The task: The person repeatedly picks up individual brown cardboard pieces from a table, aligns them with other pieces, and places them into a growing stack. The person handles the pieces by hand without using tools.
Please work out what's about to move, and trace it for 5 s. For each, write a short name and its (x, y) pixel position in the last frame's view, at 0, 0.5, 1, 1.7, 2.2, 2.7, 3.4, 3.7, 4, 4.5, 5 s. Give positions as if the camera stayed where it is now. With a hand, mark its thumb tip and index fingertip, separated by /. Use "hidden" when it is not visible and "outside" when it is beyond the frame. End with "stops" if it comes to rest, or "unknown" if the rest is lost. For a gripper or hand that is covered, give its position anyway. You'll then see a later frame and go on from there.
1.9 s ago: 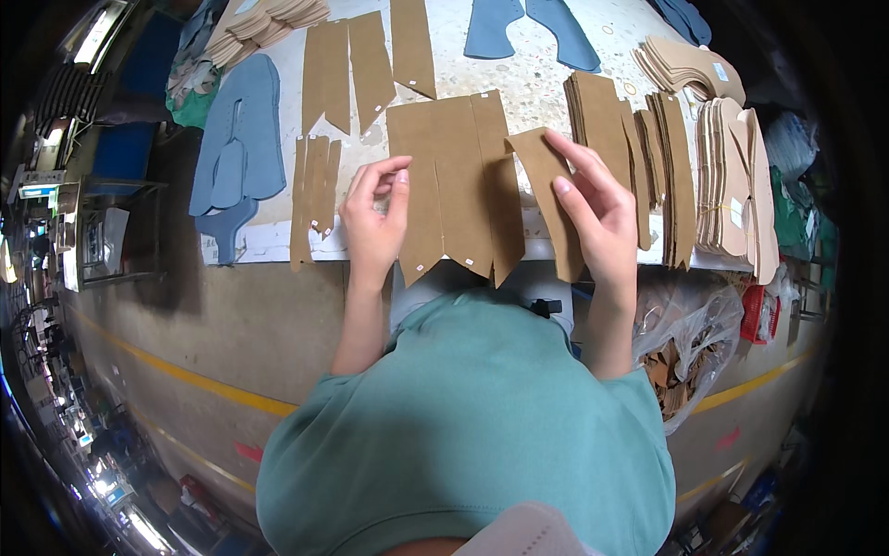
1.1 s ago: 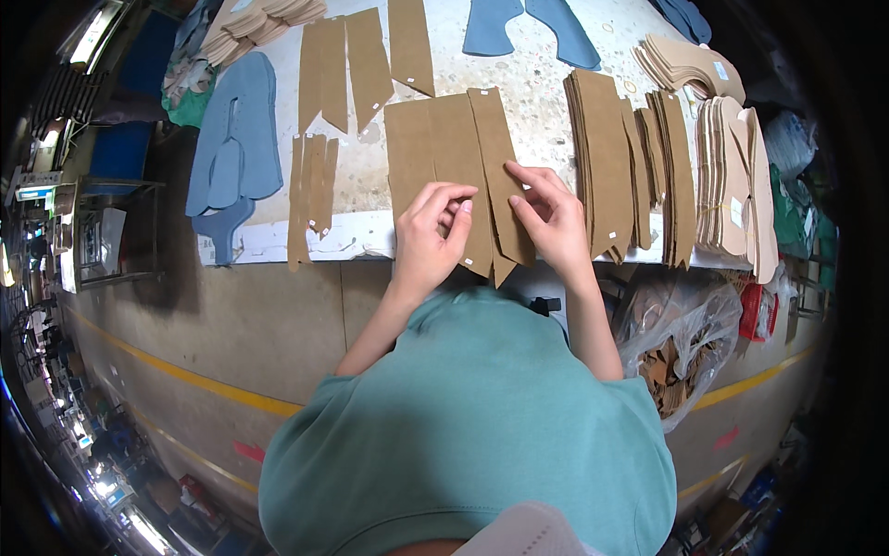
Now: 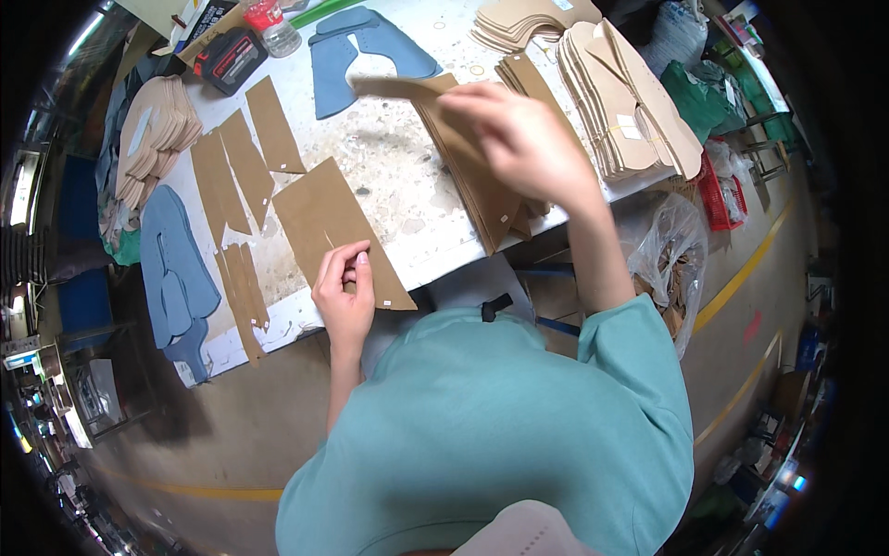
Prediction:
medium-width brown pointed strip: (458, 118) (551, 123) (557, 120) (551, 125) stops
wide brown pointed strip: (353, 228) (353, 228) (353, 228) (348, 243) (366, 236) (347, 270) (379, 199) (462, 145) (469, 153) stops
wide brown pointed strip: (313, 242) (313, 242) (313, 242) (313, 242) (339, 274) (371, 344) (374, 205) (459, 149) hidden hidden hidden
left hand: (360, 256)/(365, 246) (362, 255)/(366, 246) (255, 280)/(267, 273) (314, 314)/(330, 310) (357, 305)/(353, 277) (345, 296)/(354, 277) (381, 286)/(389, 263) (380, 289)/(388, 268) (379, 290)/(388, 269) (343, 271)/(344, 256) (291, 166)/(279, 152)
right hand: (487, 128)/(447, 101) (573, 132)/(563, 108) (572, 171)/(585, 133) (369, 266)/(349, 218) (381, 252)/(365, 211) (373, 293)/(346, 250) (416, 194)/(379, 185) (488, 143)/(473, 115) (494, 152)/(485, 123) (483, 182)/(475, 167) (387, 241)/(378, 226)

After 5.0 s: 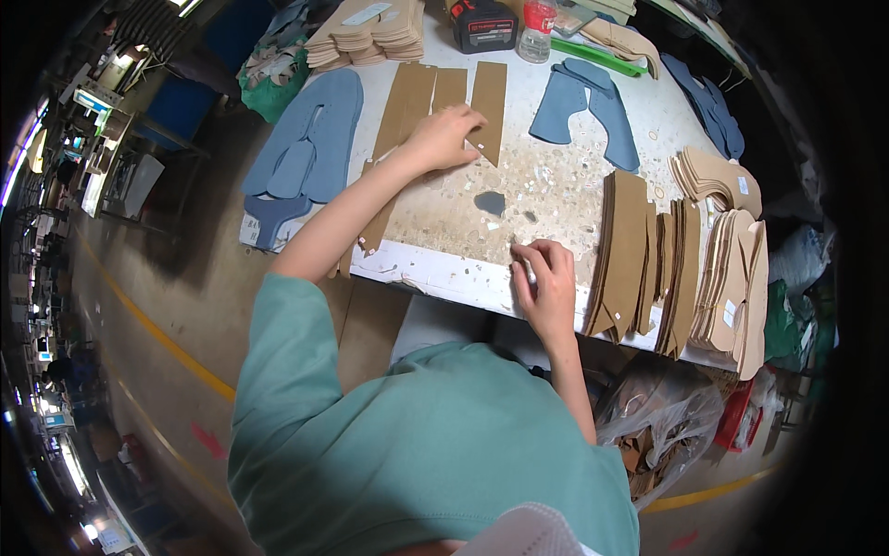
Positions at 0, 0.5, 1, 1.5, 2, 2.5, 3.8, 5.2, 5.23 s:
wide brown pointed strip: (488, 108) (527, 187) (529, 230) (522, 242) (491, 238) (493, 222) (486, 221) stops
wide brown pointed strip: (449, 95) (449, 95) (447, 110) (452, 215) (448, 232) (452, 217) (444, 222) stops
left hand: (479, 148)/(476, 129) (523, 232)/(527, 215) (441, 154)/(448, 145) (433, 290)/(446, 282) (428, 289)/(421, 301) (451, 280)/(443, 228) (422, 307)/(421, 307) (408, 102)/(398, 107) (412, 107)/(401, 110)
right hand: (517, 266)/(519, 249) (569, 241)/(573, 217) (540, 270)/(549, 236) (528, 296)/(537, 255) (505, 302)/(507, 254) (465, 269)/(459, 232) (531, 256)/(546, 210) (515, 244)/(517, 211) (515, 244)/(516, 211)

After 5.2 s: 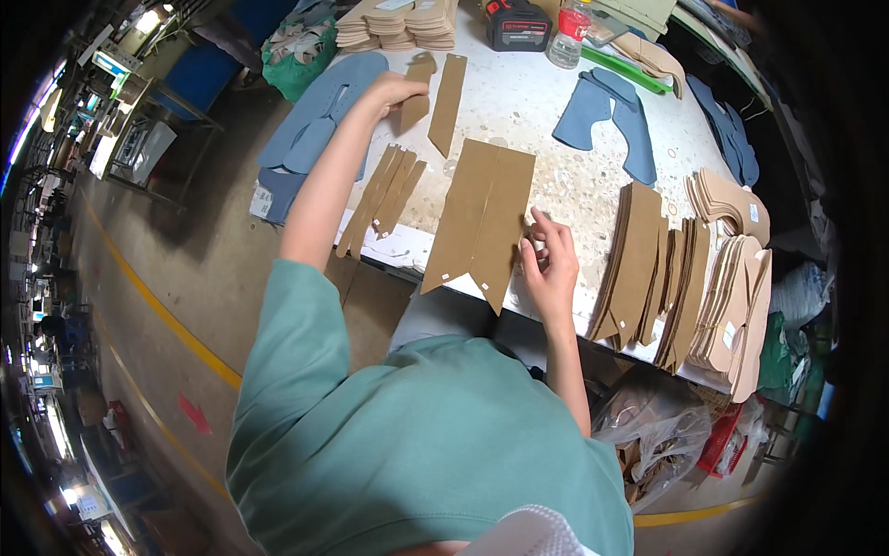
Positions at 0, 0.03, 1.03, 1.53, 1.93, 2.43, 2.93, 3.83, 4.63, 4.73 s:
medium-width brown pointed strip: (417, 95) (419, 88) (531, 222) (535, 238) stops
medium-width brown pointed strip: (447, 104) (447, 104) (559, 225) (573, 241) (561, 240) (557, 230) (562, 237) stops
pair of long thin brown strips: (367, 202) (367, 202) (367, 202) (367, 202) (367, 202) (367, 202) (367, 202) (338, 195) (496, 260) (493, 257)
left hand: (434, 92)/(423, 95) (437, 97)/(425, 99) (525, 230)/(516, 186) (526, 275)/(532, 236) (525, 274)/(530, 240) (511, 262)/(514, 246) (362, 227)/(344, 210) (337, 207)/(334, 207) (463, 256)/(456, 247) (454, 248)/(447, 239)
right hand: (528, 243)/(533, 211) (528, 243)/(533, 210) (569, 255)/(584, 227) (565, 281)/(576, 249) (561, 287)/(568, 255) (539, 269)/(544, 244) (517, 263)/(521, 242) (543, 260)/(540, 245) (605, 292)/(603, 274) (605, 289)/(603, 272)

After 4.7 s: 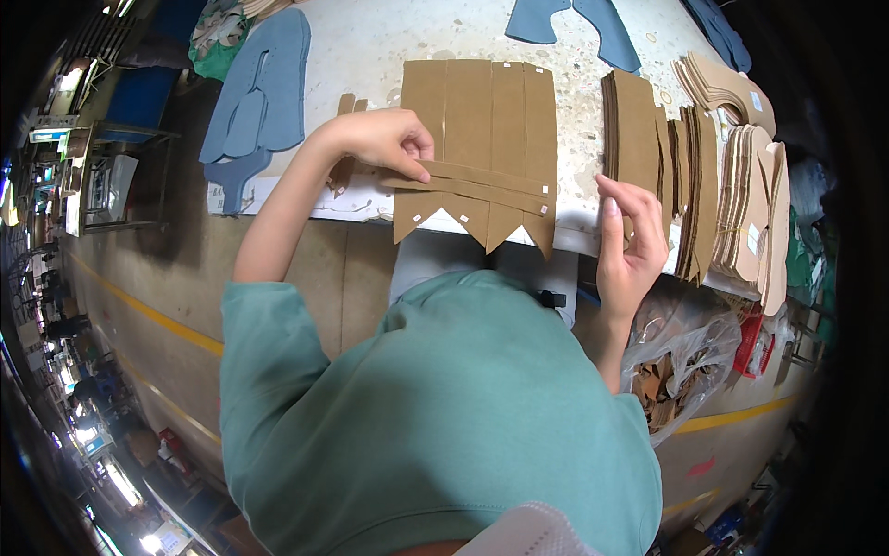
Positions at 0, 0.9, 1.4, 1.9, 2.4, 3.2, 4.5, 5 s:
pair of long thin brown strips: (469, 182) (467, 179) (472, 174) (574, 163) (687, 173) (664, 178) stops
left hand: (423, 183)/(413, 175) (393, 178)/(391, 165) (428, 141)/(439, 132) (571, 156)/(560, 177) (671, 225)/(679, 248) (648, 318)/(655, 330) (409, 148)/(401, 127) (424, 153)/(414, 119)
right hand: (605, 199)/(599, 180) (541, 203)/(550, 202) (541, 189)/(548, 184) (586, 162)/(592, 152) (706, 92)/(707, 77) (677, 128)/(680, 116) (549, 173)/(580, 127) (542, 181)/(551, 145)

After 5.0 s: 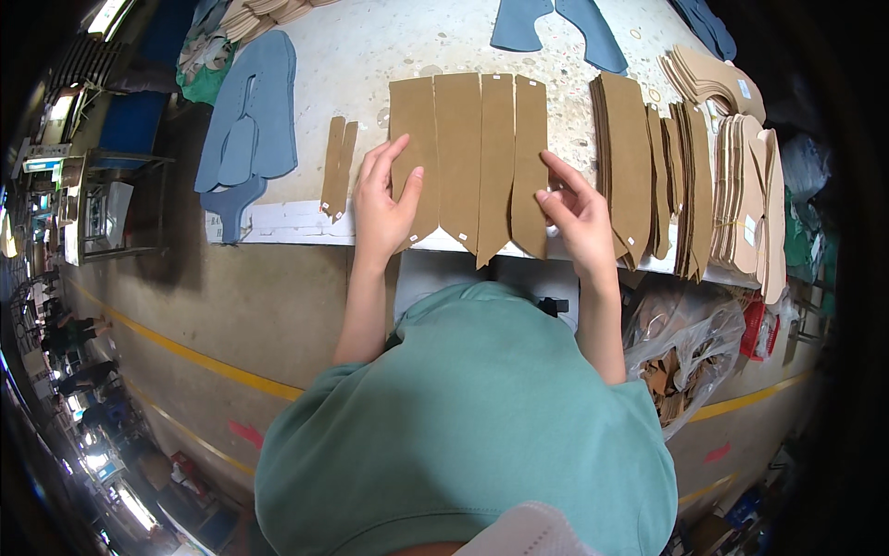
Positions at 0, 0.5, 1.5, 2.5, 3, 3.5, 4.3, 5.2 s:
wide brown pointed strip: (458, 160) (458, 160) (458, 160) (458, 160) (458, 160) (458, 160) (534, 140) hidden
wide brown pointed strip: (415, 156) (415, 156) (415, 156) (373, 164) (467, 158) (458, 161) (527, 133) (626, 158)
medium-width brown pointed strip: (497, 164) (497, 164) (561, 130) hidden hidden hidden hidden hidden
medium-width brown pointed strip: (529, 164) (498, 167) (561, 126) (696, 176) (700, 188) stops
pair of short thin brown strips: (338, 167) (338, 167) (338, 167) (338, 167) (338, 167) (338, 167) (338, 167) (421, 173)
left hand: (418, 172)/(406, 138) (418, 173)/(405, 139) (417, 182)/(406, 142) (356, 155)/(351, 99) (464, 175)/(455, 124) (450, 187)/(446, 134) (341, 152)/(323, 131) (411, 176)/(406, 152)
right hand: (536, 192)/(543, 154) (508, 194)/(509, 149) (583, 152)/(563, 126) (687, 233)/(712, 209) (591, 207)/(596, 165) (492, 176)/(501, 129) (549, 172)/(524, 128) (626, 175)/(636, 136)

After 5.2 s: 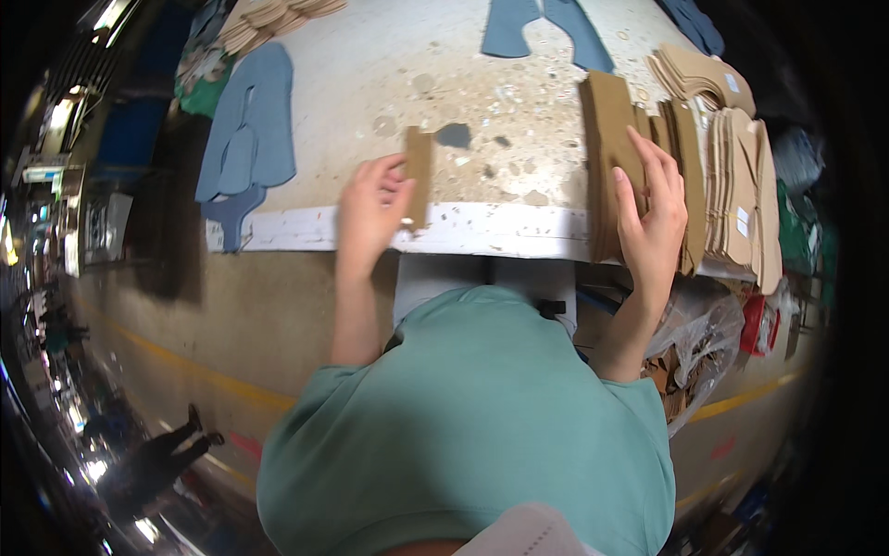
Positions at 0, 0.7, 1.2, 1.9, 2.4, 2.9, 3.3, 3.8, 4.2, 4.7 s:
pair of short thin brown strips: (415, 178) (445, 189) (465, 200) (473, 186) (477, 191) (479, 167) (505, 189) (510, 194) (505, 191) (463, 151)
stack of short thin brown strips: (660, 135) (660, 135) (660, 135) (660, 135) (660, 135) (660, 135) (654, 139) (650, 152) (655, 150) (594, 143)
left hand: (407, 183)/(401, 159) (445, 176)/(431, 160) (467, 177)/(462, 164) (468, 193)/(469, 172) (477, 198)/(474, 180) (464, 185)/(466, 170) (482, 202)/(487, 185) (489, 209)/(494, 192) (484, 206)/(486, 186) (451, 158)/(446, 146)
right hand: (616, 173)/(624, 135) (467, 170)/(468, 148) (481, 185)/(487, 175) (507, 205)/(499, 151) (482, 211)/(516, 158) (663, 153)/(656, 140) (659, 151)/(659, 158) (646, 153)/(654, 152) (646, 152)/(663, 149) (587, 159)/(607, 142)

